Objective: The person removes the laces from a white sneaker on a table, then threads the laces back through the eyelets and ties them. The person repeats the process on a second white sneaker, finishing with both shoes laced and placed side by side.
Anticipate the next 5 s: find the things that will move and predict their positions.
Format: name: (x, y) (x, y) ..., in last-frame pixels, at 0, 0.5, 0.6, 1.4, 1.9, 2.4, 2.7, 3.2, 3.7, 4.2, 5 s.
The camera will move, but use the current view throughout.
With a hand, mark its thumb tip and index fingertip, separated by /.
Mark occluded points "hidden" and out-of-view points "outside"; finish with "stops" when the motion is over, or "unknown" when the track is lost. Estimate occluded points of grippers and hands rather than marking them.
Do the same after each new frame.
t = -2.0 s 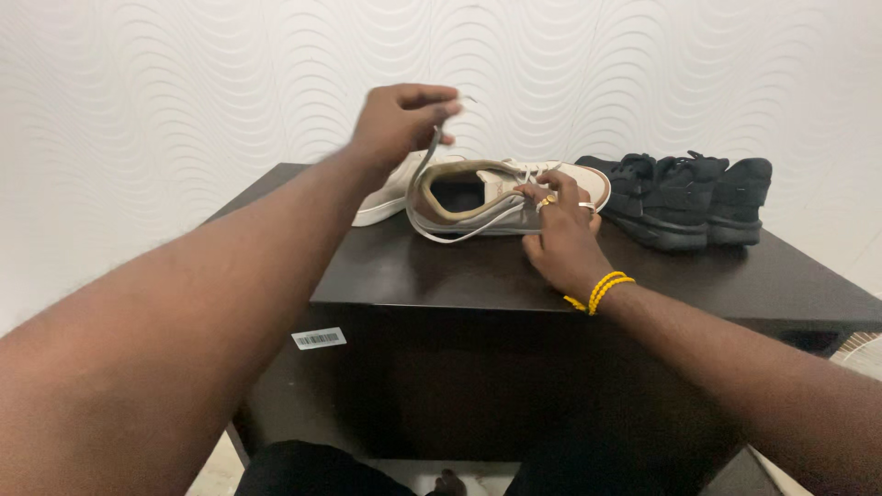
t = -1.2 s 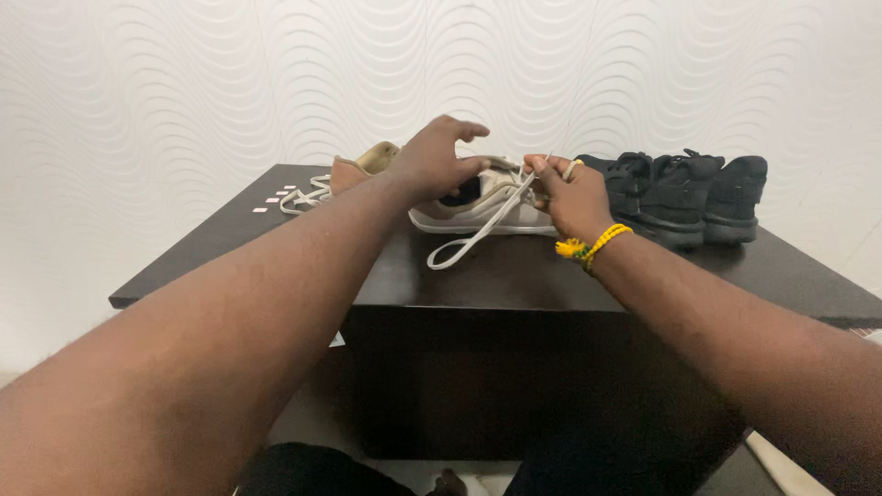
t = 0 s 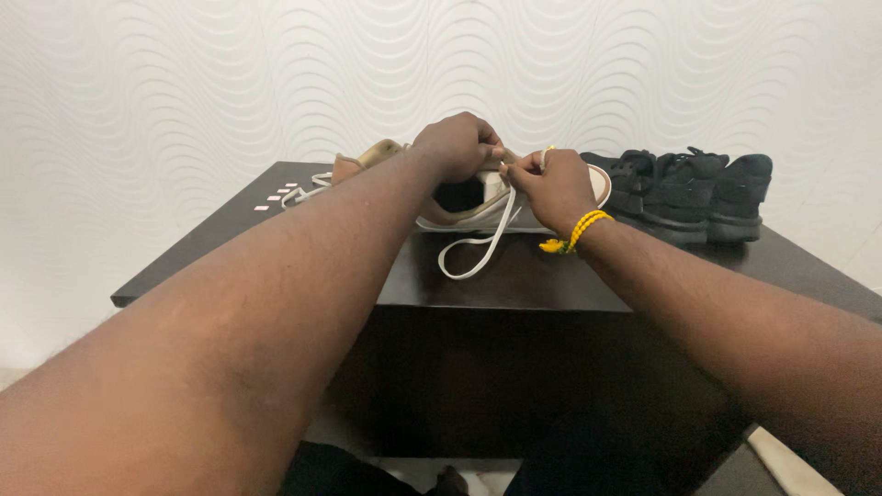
white shoelace: (489, 245) (481, 238) (481, 238) (479, 235) (480, 212) (477, 208) (494, 204) (503, 137) (503, 145) (473, 141) (510, 159)
left hand: (499, 155)/(496, 150) (499, 157)/(499, 149) (498, 157)/(498, 150) (504, 151)/(494, 141) (503, 142)/(492, 139) (500, 128)/(493, 144) (517, 154)/(500, 157) (511, 138)/(492, 156) (484, 124)/(485, 139) (385, 119)/(383, 137) (497, 155)/(499, 145)
right hand: (507, 171)/(513, 179) (499, 172)/(506, 170) (499, 169)/(510, 169) (503, 171)/(513, 152) (510, 125)/(513, 130) (502, 163)/(514, 162) (509, 88)/(506, 75) (506, 113)/(507, 118) (504, 159)/(509, 160) (498, 150)/(505, 151) (509, 143)/(521, 147)

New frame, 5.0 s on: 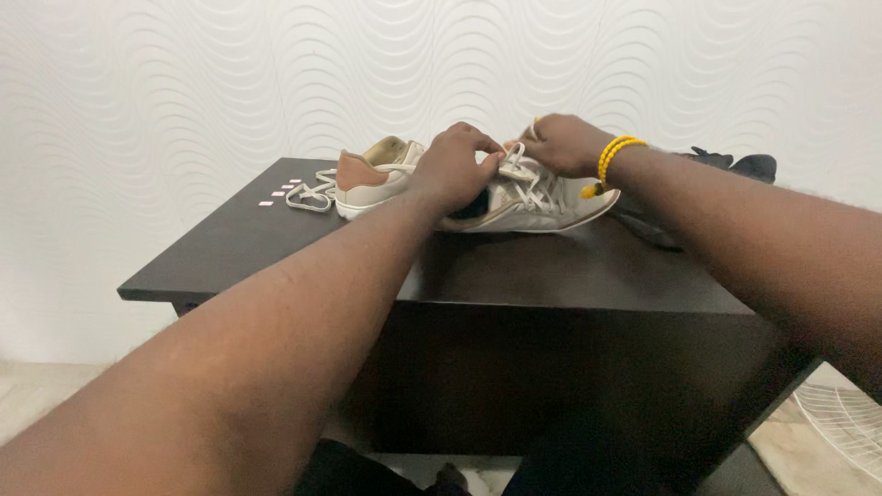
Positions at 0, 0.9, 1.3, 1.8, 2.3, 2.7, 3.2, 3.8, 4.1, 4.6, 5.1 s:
white shoelace: (514, 161) (525, 173) (542, 153) (550, 154) (560, 147) (530, 153) (534, 116) (599, 139) (580, 205) (579, 226) (561, 215)
left hand: (501, 157)/(503, 147) (517, 175)/(506, 165) (517, 181)/(520, 161) (559, 168)/(543, 140) (562, 161)/(527, 139) (532, 124)/(527, 146) (492, 122)/(498, 145) (546, 170)/(518, 161) (549, 152)/(525, 150) (536, 162)/(513, 107) (533, 157)/(519, 152)
right hand: (513, 145)/(524, 149) (526, 158)/(524, 131) (595, 94)/(602, 70) (552, 114)/(560, 86) (560, 107)/(552, 93) (541, 110)/(541, 108) (622, 107)/(658, 77) (672, 54)/(669, 49) (605, 111)/(636, 51) (592, 127)/(556, 68) (555, 164)/(546, 153)

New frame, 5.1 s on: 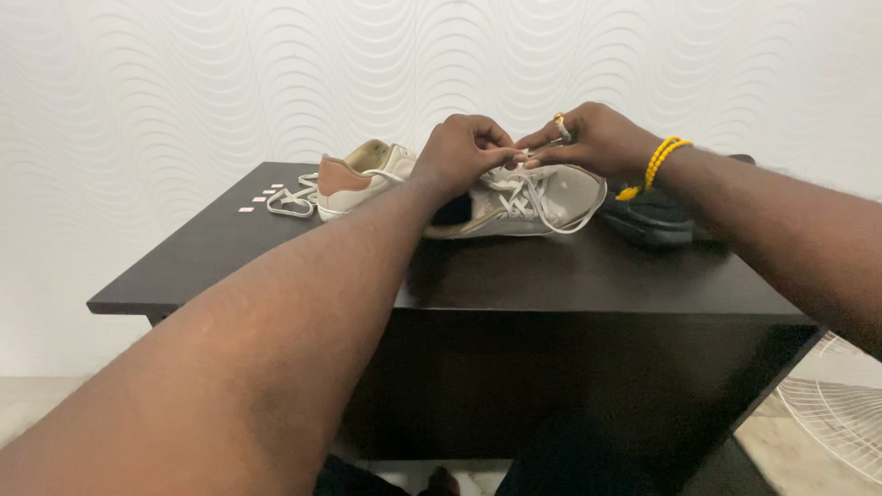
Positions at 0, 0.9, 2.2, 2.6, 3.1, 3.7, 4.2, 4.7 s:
white shoelace: (547, 214) (540, 220) (541, 225) (538, 217) (522, 194) (516, 194) (520, 195) (523, 200)
left hand: (518, 156)/(504, 152) (488, 217)/(485, 198) (485, 221)/(472, 204) (487, 210)/(486, 191) (482, 192)/(487, 182) (491, 197)/(498, 168) (499, 202)/(499, 192) (484, 186)/(488, 179)
right hand: (540, 163)/(531, 152) (511, 184)/(510, 185) (512, 179)/(500, 186) (501, 182)/(499, 167) (499, 213)/(503, 150) (511, 240)/(505, 154) (538, 238)/(519, 159) (557, 221)/(518, 160)

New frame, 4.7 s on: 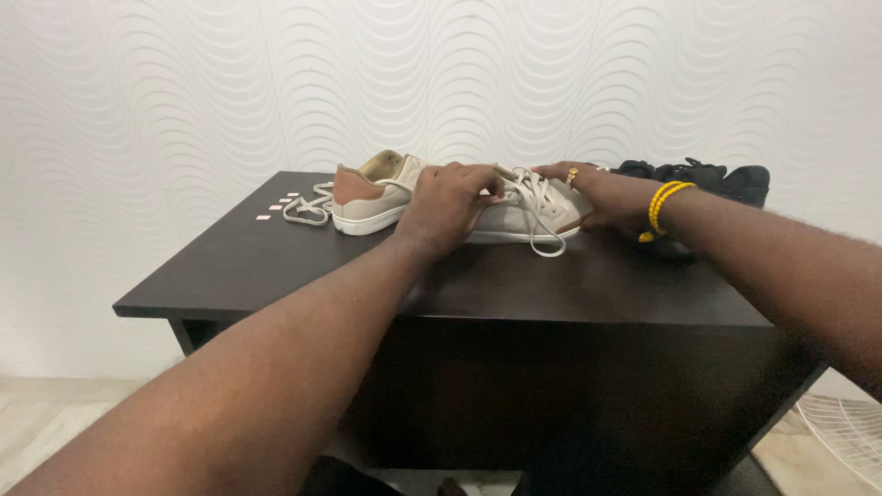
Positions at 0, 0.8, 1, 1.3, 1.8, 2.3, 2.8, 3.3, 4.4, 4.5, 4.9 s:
white shoelace: (536, 214) (505, 211) (509, 198) (509, 198) (509, 197) (496, 215) (501, 205) (481, 219) (483, 252) stops
left hand: (496, 199)/(500, 192) (482, 226)/(459, 228) (508, 223)/(462, 235) (493, 218)/(480, 219) (502, 223)/(470, 232) (467, 243)/(454, 243) (514, 215)/(496, 216) (451, 242)/(437, 243) (454, 182)/(458, 162) (451, 191)/(469, 151) (479, 190)/(498, 179)
right hand: (571, 234)/(531, 172) (567, 233)/(534, 171) (563, 230)/(536, 170) (564, 231)/(534, 169) (565, 233)/(539, 173) (572, 233)/(538, 174) (568, 229)/(535, 168) (580, 234)/(538, 174) (569, 232)/(541, 176) (568, 235)/(538, 177) (584, 223)/(567, 161)

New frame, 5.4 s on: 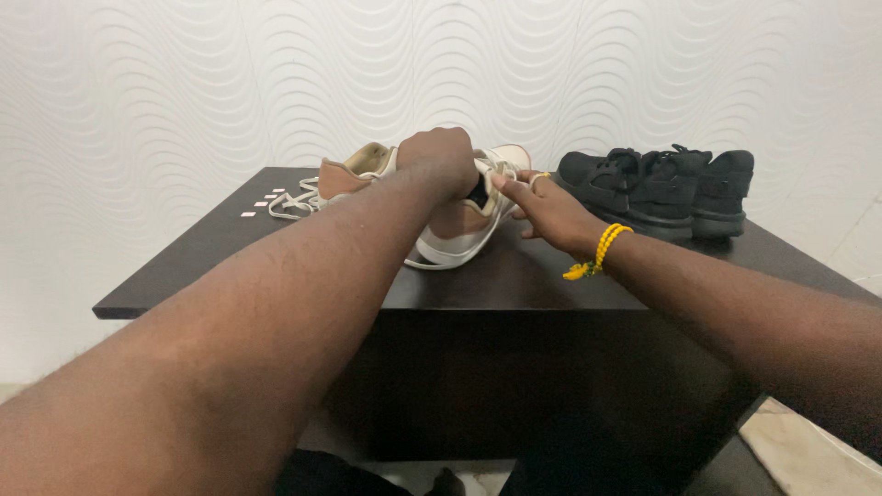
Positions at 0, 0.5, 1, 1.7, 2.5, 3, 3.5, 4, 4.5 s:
white sneaker with tan heel: (471, 209) (471, 210) (472, 207) (473, 206) (481, 213) (494, 218) stops
white shoelace: (481, 241) (481, 241) (481, 241) (548, 195) (523, 194) (477, 170) (442, 180) (482, 166) (456, 160)
left hand: (472, 180)/(457, 164) (451, 176)/(444, 188) (446, 198)/(439, 201) (448, 181)/(438, 194) (468, 180)/(452, 198) (488, 179)/(457, 200) (408, 145)/(408, 139) (505, 183)/(466, 196) (490, 188)/(440, 151)
right hand: (499, 179)/(513, 181) (518, 173)/(511, 184) (515, 196)/(514, 220) (539, 193)/(550, 206) (552, 205)/(544, 210) (522, 190)/(513, 227) (533, 194)/(515, 224) (535, 193)/(517, 221) (537, 192)/(525, 226)

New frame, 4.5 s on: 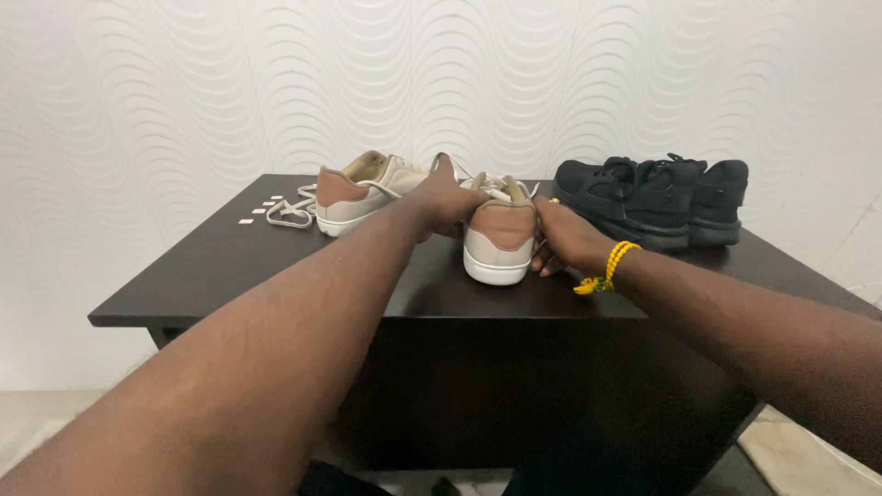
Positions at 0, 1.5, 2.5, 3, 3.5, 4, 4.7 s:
white shoelace: (455, 168) (488, 186) (517, 193) (516, 164) (503, 166) (508, 170) (512, 160)
left hand: (489, 196)/(439, 159) (448, 159)/(463, 160) (398, 183)/(405, 181) (520, 129)/(525, 136) (480, 134)/(492, 133) (500, 145)/(502, 138) (503, 129)/(487, 127)
right hand: (536, 199)/(524, 234) (547, 174)/(528, 177) (592, 191)/(575, 189) (504, 106)/(491, 108) (521, 135)/(508, 144) (506, 152)/(507, 148) (524, 127)/(520, 131)

